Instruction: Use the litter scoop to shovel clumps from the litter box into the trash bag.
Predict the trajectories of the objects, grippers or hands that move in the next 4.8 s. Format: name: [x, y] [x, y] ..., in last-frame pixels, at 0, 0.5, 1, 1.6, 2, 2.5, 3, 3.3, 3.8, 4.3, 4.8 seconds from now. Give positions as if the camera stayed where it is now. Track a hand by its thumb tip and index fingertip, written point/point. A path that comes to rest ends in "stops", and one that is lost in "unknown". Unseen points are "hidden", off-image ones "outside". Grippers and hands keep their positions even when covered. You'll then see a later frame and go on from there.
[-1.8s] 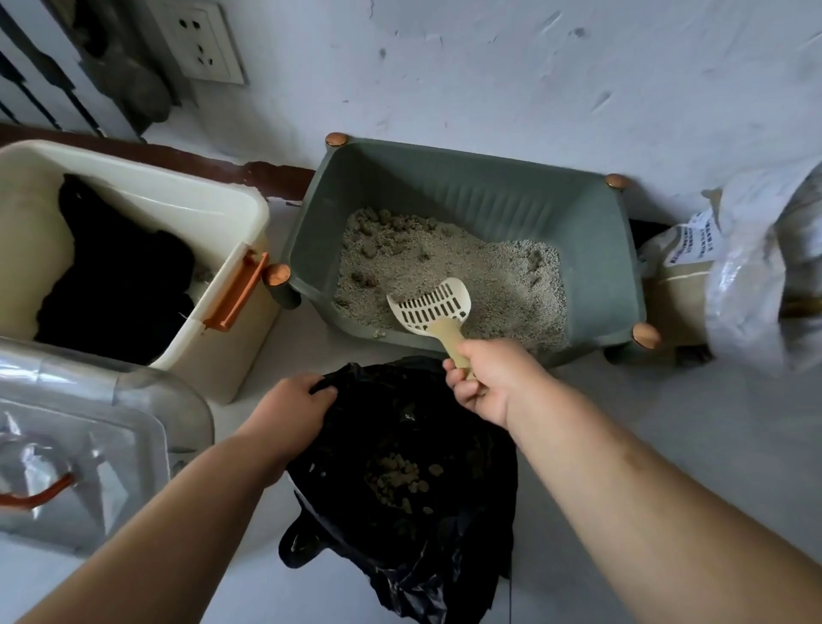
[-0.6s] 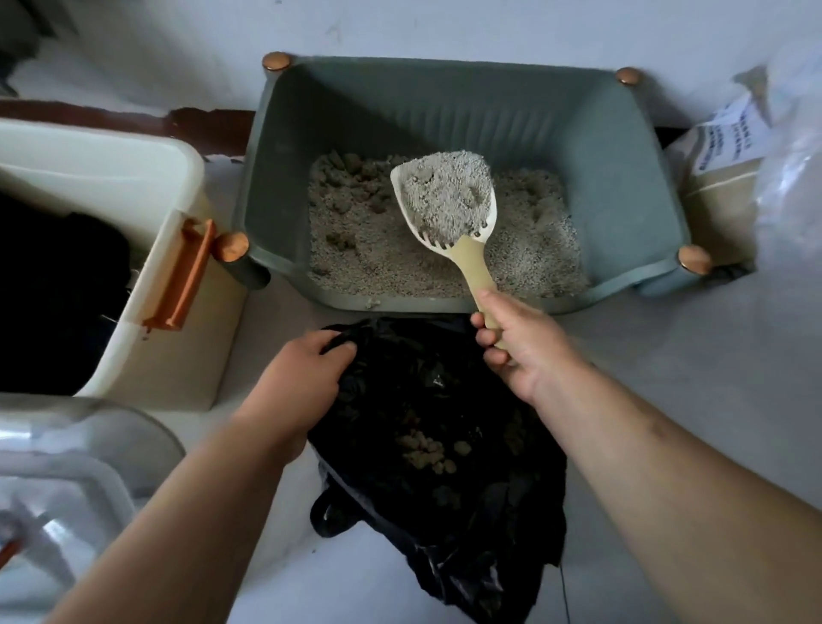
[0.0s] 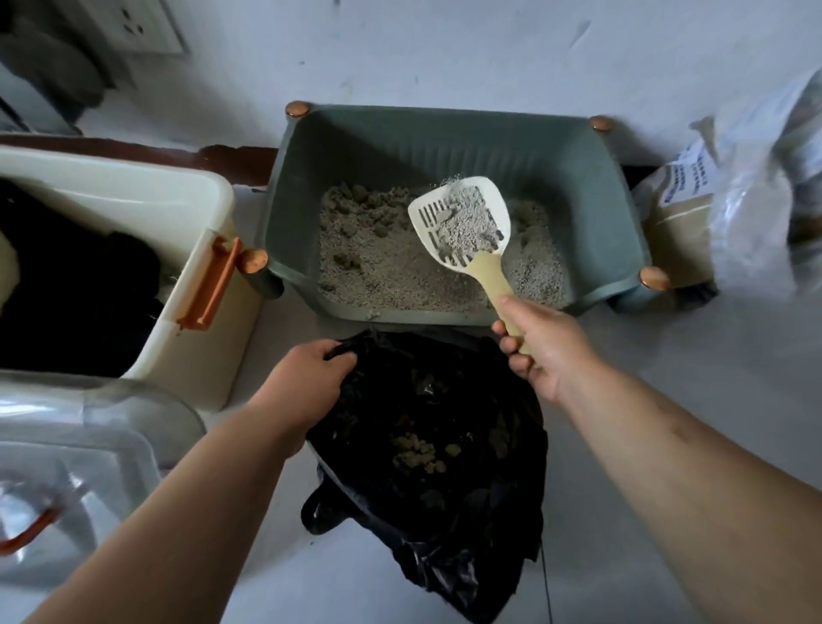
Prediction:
cream slotted litter scoop: [474, 251] [478, 260] [455, 369] [455, 436] [460, 321] [407, 284] [367, 258] [372, 246] [429, 247] [482, 258] [487, 271]
black plastic trash bag: [429, 463] [426, 470] [421, 485] [414, 488] [409, 500] [400, 499] [402, 496] [407, 491] [411, 496] [415, 498] [420, 494]
left hand: [357, 354]/[370, 365] [345, 364]/[360, 374] [325, 387]/[329, 410] [307, 420]/[317, 429] [345, 427]/[330, 457] [355, 430]/[332, 447] [346, 409]/[334, 439] [338, 402]/[333, 430] [334, 410]/[330, 436] [341, 413]/[329, 439] [349, 405]/[339, 431]
right hand: [495, 298]/[492, 302] [502, 310]/[501, 317] [531, 418]/[522, 408] [555, 474]/[534, 442] [528, 380]/[515, 372] [454, 292]/[442, 293] [383, 290]/[374, 293] [390, 277]/[381, 272] [457, 298]/[452, 283] [507, 324]/[503, 307] [521, 338]/[517, 318]

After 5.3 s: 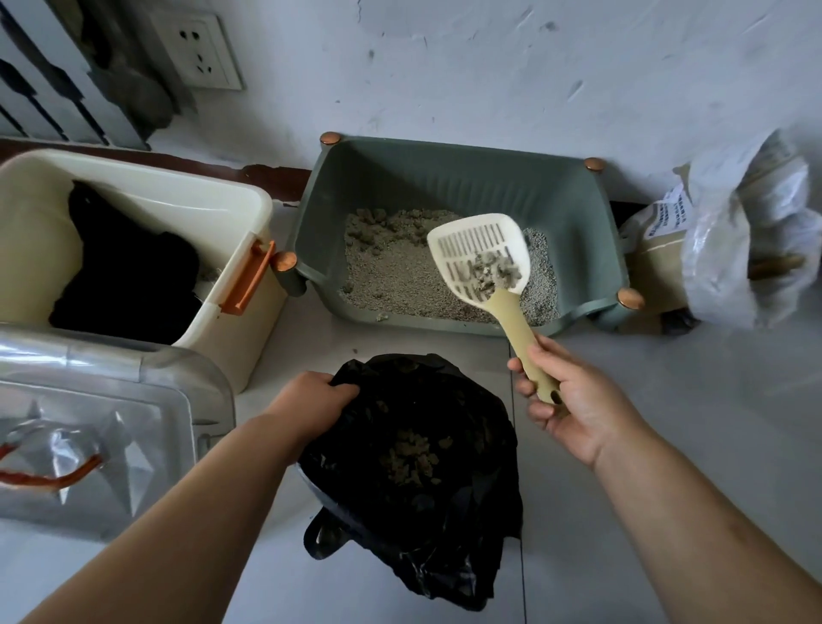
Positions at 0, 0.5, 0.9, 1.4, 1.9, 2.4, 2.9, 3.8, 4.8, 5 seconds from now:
cream slotted litter scoop: [496, 291] [450, 343] [447, 392] [456, 371] [447, 290] [372, 259] [372, 247] [431, 232] [442, 367] [451, 406]
black plastic trash bag: [416, 473] [413, 470] [412, 476] [410, 470] [410, 469] [397, 467] [396, 458] [405, 461] [414, 471] [413, 475]
left hand: [356, 386]/[347, 408] [344, 379]/[339, 403] [338, 383]/[334, 404] [336, 382]/[332, 403] [338, 382]/[332, 404] [330, 377]/[327, 401] [328, 381]/[329, 403] [334, 383]/[328, 406] stops
right hand: [521, 350]/[513, 334] [529, 396]/[503, 372] [529, 432]/[502, 402] [540, 423]/[513, 387] [484, 325]/[470, 317] [372, 290]/[364, 280] [368, 287]/[359, 282] [435, 295]/[428, 285] [525, 421]/[500, 405] [549, 448]/[518, 421]

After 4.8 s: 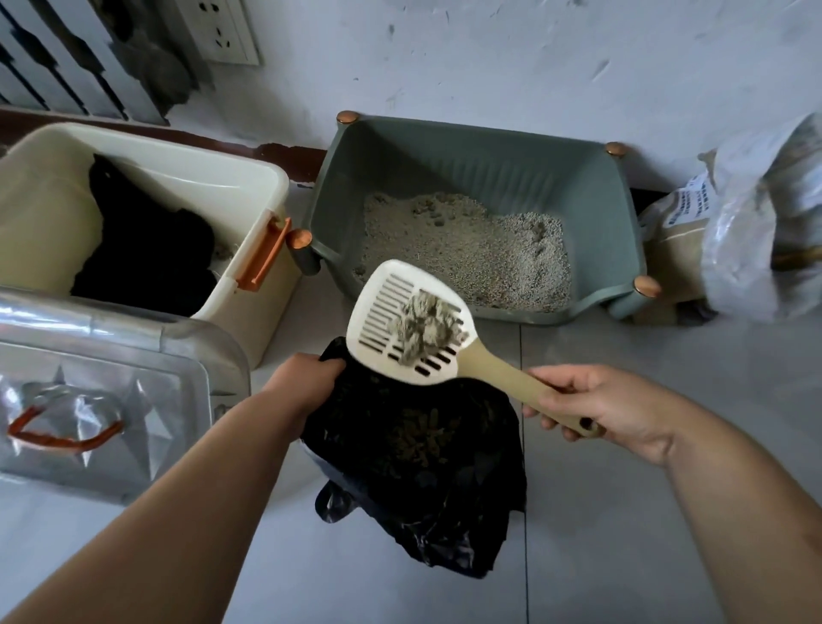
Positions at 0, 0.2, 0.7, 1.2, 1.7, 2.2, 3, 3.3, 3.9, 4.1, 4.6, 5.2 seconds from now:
cream slotted litter scoop: [453, 349] [462, 388] [465, 301] [438, 238] [417, 233] [434, 226] [447, 248] [448, 232] [453, 231] [462, 233] [463, 266] [416, 267]
black plastic trash bag: [423, 450] [422, 454] [421, 446] [420, 436] [412, 425] [414, 423] [419, 423] [416, 421] [417, 422] [419, 423] [422, 430] [415, 429]
left hand: [347, 366]/[341, 389] [345, 366]/[339, 386] [350, 362]/[347, 383] [355, 350]/[355, 370] [352, 347]/[355, 365] [353, 348]/[356, 364] [359, 348]/[362, 367] [353, 347]/[357, 366] [354, 347]/[357, 365] [358, 348]/[360, 365] [363, 348]/[364, 366] [354, 349]/[353, 368]
right hand: [535, 405]/[510, 388] [558, 432]/[528, 405] [538, 367]/[519, 342] [453, 250]/[441, 237] [397, 268]/[390, 265] [419, 273]/[416, 263] [453, 285]/[445, 285] [451, 248]/[448, 242] [448, 285]/[441, 275] [462, 290]/[454, 280] [502, 302]/[490, 299] [458, 290]/[449, 302]

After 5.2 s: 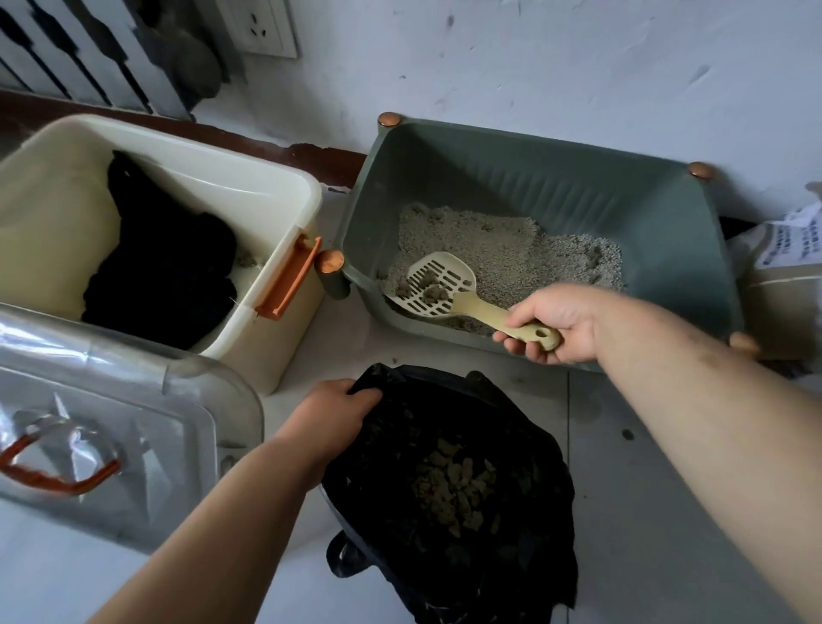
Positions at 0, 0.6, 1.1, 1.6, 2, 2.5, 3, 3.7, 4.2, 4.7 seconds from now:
cream slotted litter scoop: [459, 297] [429, 259] [427, 244] [449, 237] [496, 251] [517, 299] [508, 398] [522, 446] [606, 352] [596, 296]
black plastic trash bag: [450, 495] [445, 491] [437, 480] [443, 474] [451, 489] [463, 509] [467, 523] [469, 517] [479, 516] [482, 513]
left hand: [383, 393]/[380, 412] [377, 392]/[375, 414] [368, 393]/[373, 412] [372, 391]/[374, 412] [388, 397]/[382, 419] [399, 402]/[390, 421] [393, 397]/[392, 425] [384, 384]/[386, 409] [415, 399]/[411, 408] [418, 395]/[424, 419]
right hand: [506, 327]/[495, 341] [423, 288]/[416, 286] [411, 290]/[404, 288] [440, 305]/[435, 288] [489, 325]/[484, 306] [534, 369]/[522, 359] [584, 496]/[559, 458] [632, 539]/[603, 494] [631, 403]/[607, 401] [586, 321]/[585, 312]

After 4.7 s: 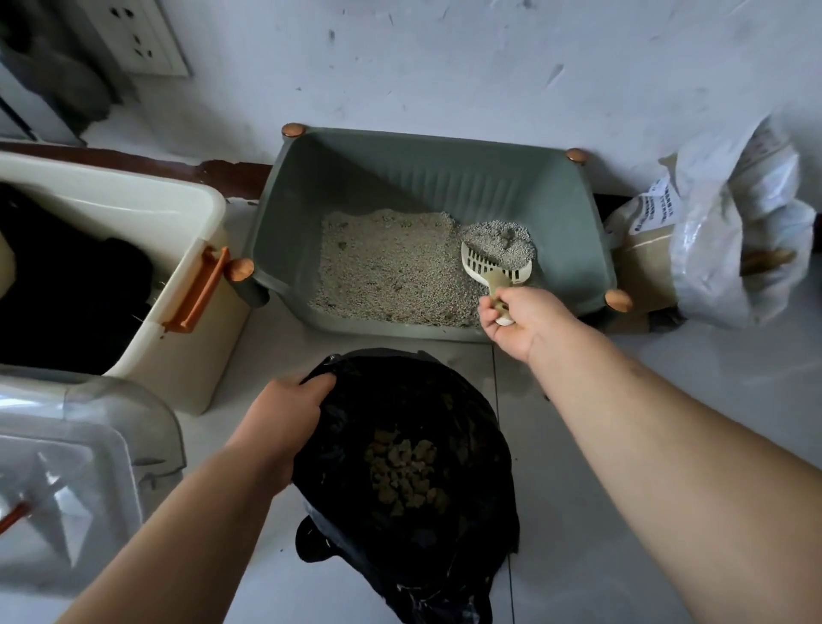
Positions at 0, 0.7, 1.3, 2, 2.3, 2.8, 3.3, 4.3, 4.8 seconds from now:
cream slotted litter scoop: [497, 273] [503, 256] [498, 247] [461, 266] [446, 253] [456, 248] [471, 255] [418, 331] [425, 413]
black plastic trash bag: [408, 482] [401, 472] [402, 473] [398, 473] [394, 466] [392, 470] [393, 471] [395, 485] [398, 494]
left hand: [339, 384]/[347, 405] [331, 386]/[343, 404] [331, 389]/[345, 404] [327, 386]/[343, 400] [321, 384]/[336, 398] [319, 390]/[334, 403] [319, 392]/[334, 402] [320, 376]/[325, 398] [301, 392]/[304, 407]
right hand: [493, 297]/[490, 288] [495, 304]/[493, 294] [491, 306]/[492, 293] [489, 289]/[473, 277] [448, 278]/[441, 264] [457, 300]/[454, 290] [477, 317]/[474, 302] [494, 377]/[481, 371] [533, 477]/[502, 431]

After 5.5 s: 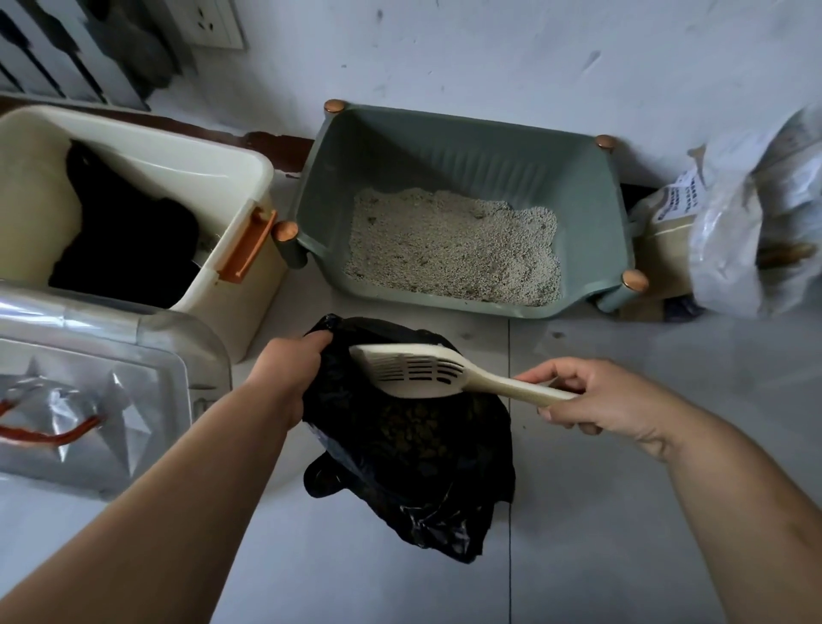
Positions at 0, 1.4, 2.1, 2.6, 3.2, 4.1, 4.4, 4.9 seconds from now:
cream slotted litter scoop: [452, 376] [497, 284] [483, 285] [480, 259] [484, 230] [503, 235] [506, 238] [490, 259]
black plastic trash bag: [414, 437] [421, 431] [418, 423] [415, 419] [411, 418] [414, 423] stops
left hand: [338, 338]/[340, 355] [361, 338]/[367, 350] [356, 333]/[363, 344] [355, 329]/[362, 340] [347, 330]/[357, 339] [353, 333]/[361, 346] stops
right hand: [541, 417]/[518, 388] [525, 308]/[520, 312] [496, 307]/[495, 296] [482, 286]/[480, 282] [486, 266]/[484, 263] [509, 275]/[510, 270] [510, 279]/[510, 275] [517, 293]/[510, 293]

